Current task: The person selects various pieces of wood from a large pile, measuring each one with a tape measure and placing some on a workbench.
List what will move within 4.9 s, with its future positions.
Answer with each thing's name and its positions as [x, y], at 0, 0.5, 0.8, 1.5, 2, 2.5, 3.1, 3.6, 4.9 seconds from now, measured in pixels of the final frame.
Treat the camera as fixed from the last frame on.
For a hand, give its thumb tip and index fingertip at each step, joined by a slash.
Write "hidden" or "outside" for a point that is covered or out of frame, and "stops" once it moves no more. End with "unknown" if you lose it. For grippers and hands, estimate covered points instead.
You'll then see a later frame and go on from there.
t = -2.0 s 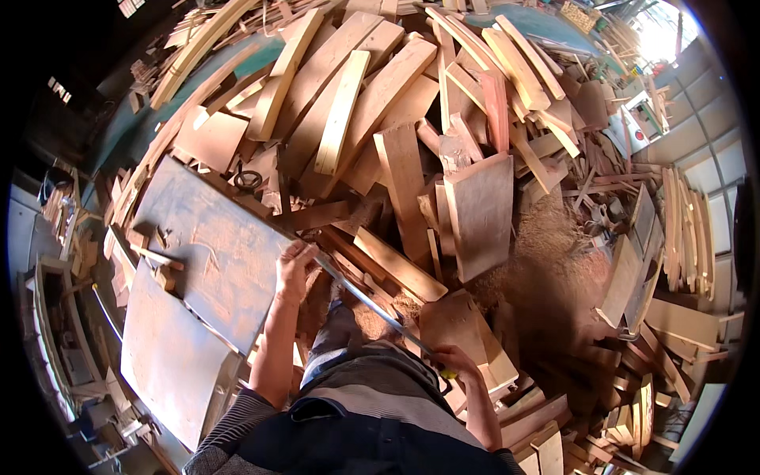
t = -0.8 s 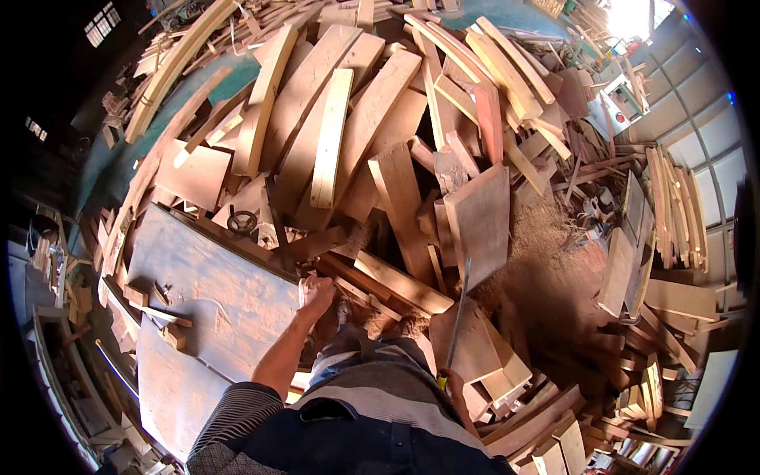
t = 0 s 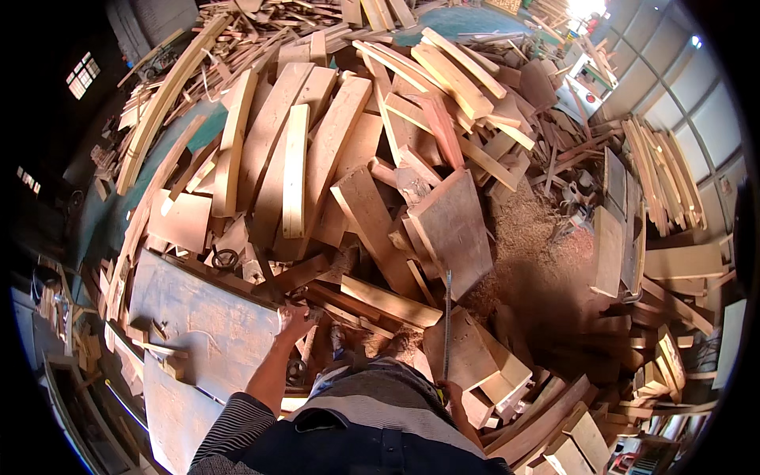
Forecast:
yellow tape measure: [442, 395] [434, 397] [432, 396] [444, 388] [473, 362] [467, 327] [483, 153] [486, 133] [469, 376]
thick yellowish wooden plank: [454, 80] [454, 80] [454, 80] [454, 80] [454, 80] [454, 80] [454, 80] [455, 76] [466, 223]
left hand: [318, 324]/[311, 312] [316, 322]/[310, 309] [319, 321]/[314, 313] [310, 326]/[307, 314] [310, 325]/[305, 312] [309, 326]/[303, 317] [310, 337]/[306, 327] [316, 338]/[306, 335] [468, 238]/[461, 231]
right hand: [440, 381]/[439, 383] [430, 386]/[430, 385] [430, 388]/[429, 381] [448, 373]/[443, 377] [475, 345]/[469, 349] [469, 306]/[462, 307] [488, 131]/[488, 137] [484, 112]/[486, 121] [473, 355]/[467, 356]

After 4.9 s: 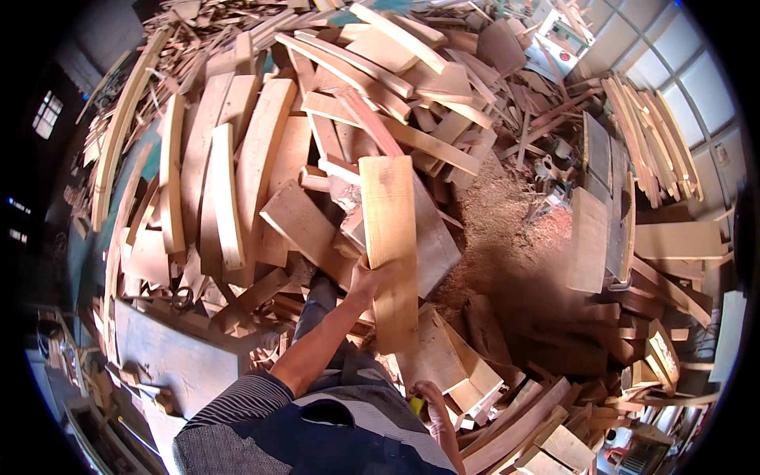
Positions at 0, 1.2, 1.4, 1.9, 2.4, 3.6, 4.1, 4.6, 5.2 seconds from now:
yellow tape measure: [417, 404] [432, 378] [438, 374] [435, 371] [463, 318] [409, 370] [398, 375] [459, 342] [520, 322]
thick yellowish wooden plank: [391, 249] [370, 306] [373, 309] [378, 314] [372, 298] [309, 300] [298, 297] [287, 274] [298, 290]
left hand: [396, 265]/[392, 253] [347, 313]/[348, 303] [349, 314]/[349, 304] [357, 324]/[354, 304] [359, 327]/[346, 302] [273, 288]/[291, 279] [261, 284]/[280, 273] [270, 252]/[301, 257] [278, 266]/[308, 281]
right hand: [420, 384]/[416, 381] [441, 369]/[432, 362] [448, 364]/[436, 357] [450, 358]/[434, 354] [487, 311]/[464, 297] [402, 380]/[404, 357] [394, 381]/[391, 362] [462, 351]/[459, 329] [517, 334]/[516, 316]

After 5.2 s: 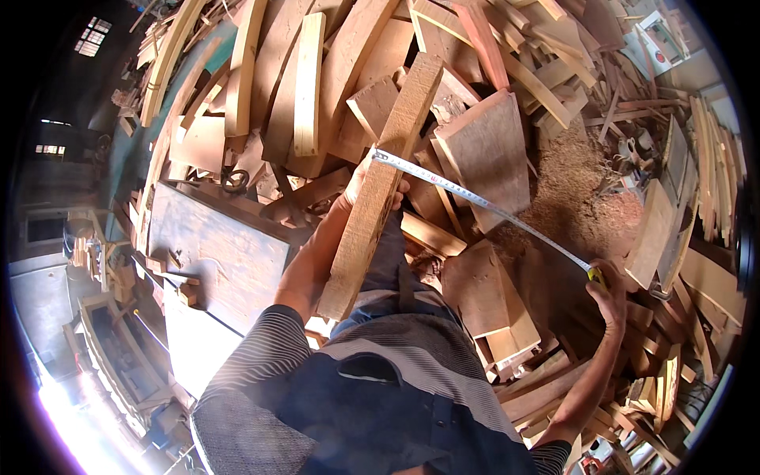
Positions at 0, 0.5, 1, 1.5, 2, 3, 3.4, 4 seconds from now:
yellow tape measure: [596, 277] [590, 281] [586, 284] [504, 304] [489, 329] [470, 331] [466, 332] [476, 318]
thick yellowish wooden plank: [381, 182] [381, 190] [380, 190] [361, 176] [402, 194] [404, 184] [417, 193] [428, 197]
left hand: [371, 148]/[403, 169] [372, 152]/[402, 178] [368, 163]/[405, 177] [375, 143]/[399, 137] [369, 157]/[400, 159] [397, 176]/[394, 184] [399, 181]/[401, 185] [426, 196]/[421, 195]
right hand: [591, 287]/[594, 270] [586, 289]/[590, 274] [583, 292]/[586, 278] [515, 292]/[509, 283] [498, 313]/[491, 313] [478, 316]/[471, 319] [477, 316]/[468, 317] [481, 311]/[478, 299]

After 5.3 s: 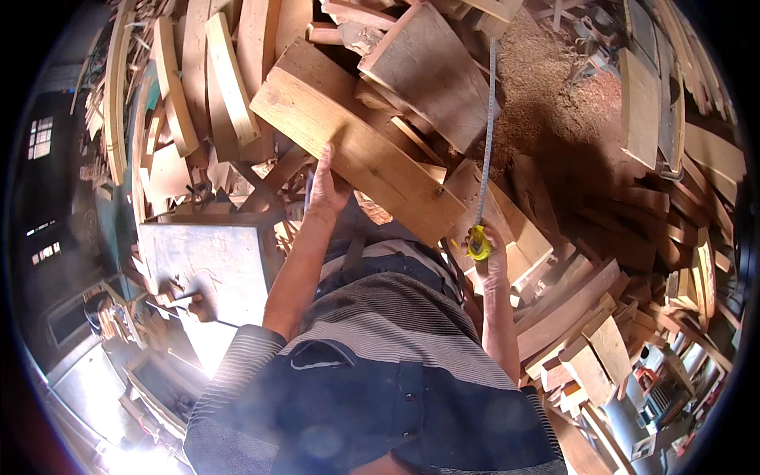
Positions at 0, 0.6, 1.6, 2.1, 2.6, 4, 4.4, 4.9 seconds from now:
yellow tape measure: [477, 243] [472, 232] [383, 220] [399, 211] [423, 205] [458, 243] [457, 255] [423, 279]
thick yellowish wooden plank: [357, 154] [288, 188] [183, 312] [255, 367] [275, 404] [229, 296] [228, 237] [283, 228]
left hand: [325, 145]/[342, 136] [273, 188]/[299, 162] [233, 309]/[228, 291] [300, 352]/[277, 362] [311, 386]/[293, 392] [277, 315]/[255, 296] [239, 231]/[245, 210] [249, 216]/[250, 184]
right hand: [487, 228]/[478, 218] [472, 211]/[461, 203] [373, 204]/[369, 208] [382, 195]/[384, 204] [420, 218]/[406, 200] [450, 236]/[446, 232] [455, 241]/[448, 230] [418, 260]/[415, 251]

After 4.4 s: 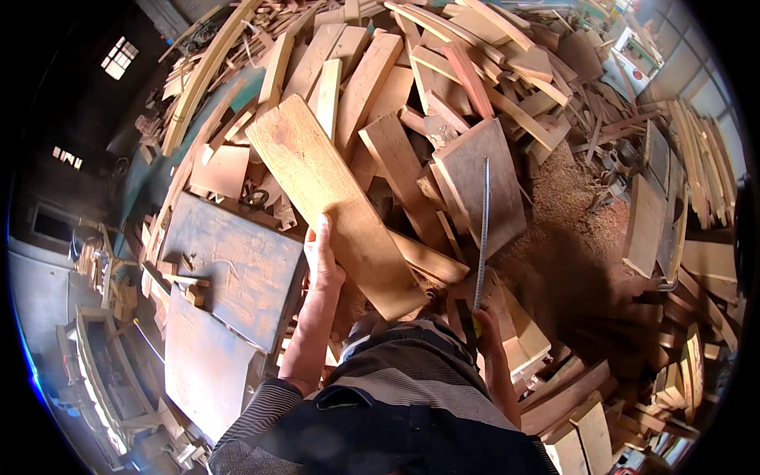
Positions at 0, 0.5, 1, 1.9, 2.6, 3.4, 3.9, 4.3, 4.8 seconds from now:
yellow tape measure: [474, 325] [445, 331] [427, 348] [496, 357] [518, 407] [417, 343] [413, 333] [460, 325] [479, 352]
thick yellowish wooden plank: [335, 204] [346, 230] [371, 223] [508, 312] [538, 379] [546, 370] stops
left hand: [322, 219]/[328, 210] [323, 219]/[329, 199] [351, 190]/[366, 189] [501, 290]/[500, 287] [375, 285]/[370, 281] [377, 277]/[385, 290] [353, 240]/[365, 246] [372, 261]/[370, 269] [392, 270]/[390, 280]
right hand: [476, 311]/[471, 303] [447, 311]/[445, 306] [442, 319]/[436, 317] [506, 331]/[509, 324] [534, 389]/[534, 389] [407, 319]/[403, 327] [416, 311]/[410, 318] [463, 303]/[456, 307] [471, 334]/[470, 338]

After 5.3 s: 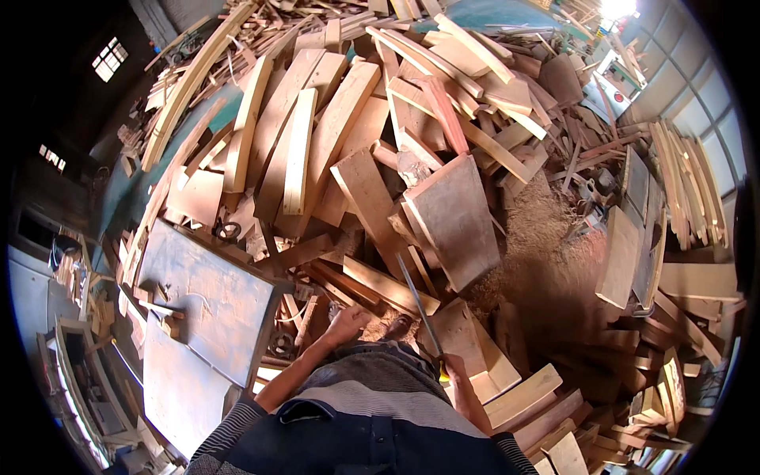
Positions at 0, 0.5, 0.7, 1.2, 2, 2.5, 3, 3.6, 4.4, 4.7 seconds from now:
yellow tape measure: [444, 375] [435, 382] hidden hidden hidden hidden hidden hidden [409, 393] [424, 398]
left hand: [369, 317]/[366, 318] [338, 297]/[342, 281] [182, 388]/[177, 378] [121, 316]/[117, 346] [133, 358]/[124, 355] [140, 365]/[123, 356] [146, 337]/[139, 346] [290, 297]/[289, 288] [342, 280]/[340, 272] [379, 284]/[375, 274]
right hand: [437, 356]/[436, 361] [427, 368]/[427, 375] [422, 372]/[424, 377] [424, 364]/[423, 370] [418, 363]/[418, 366] [418, 362]/[421, 364] [413, 367]/[417, 371] [412, 366]/[413, 371] [420, 382]/[414, 384] [430, 385]/[427, 387]

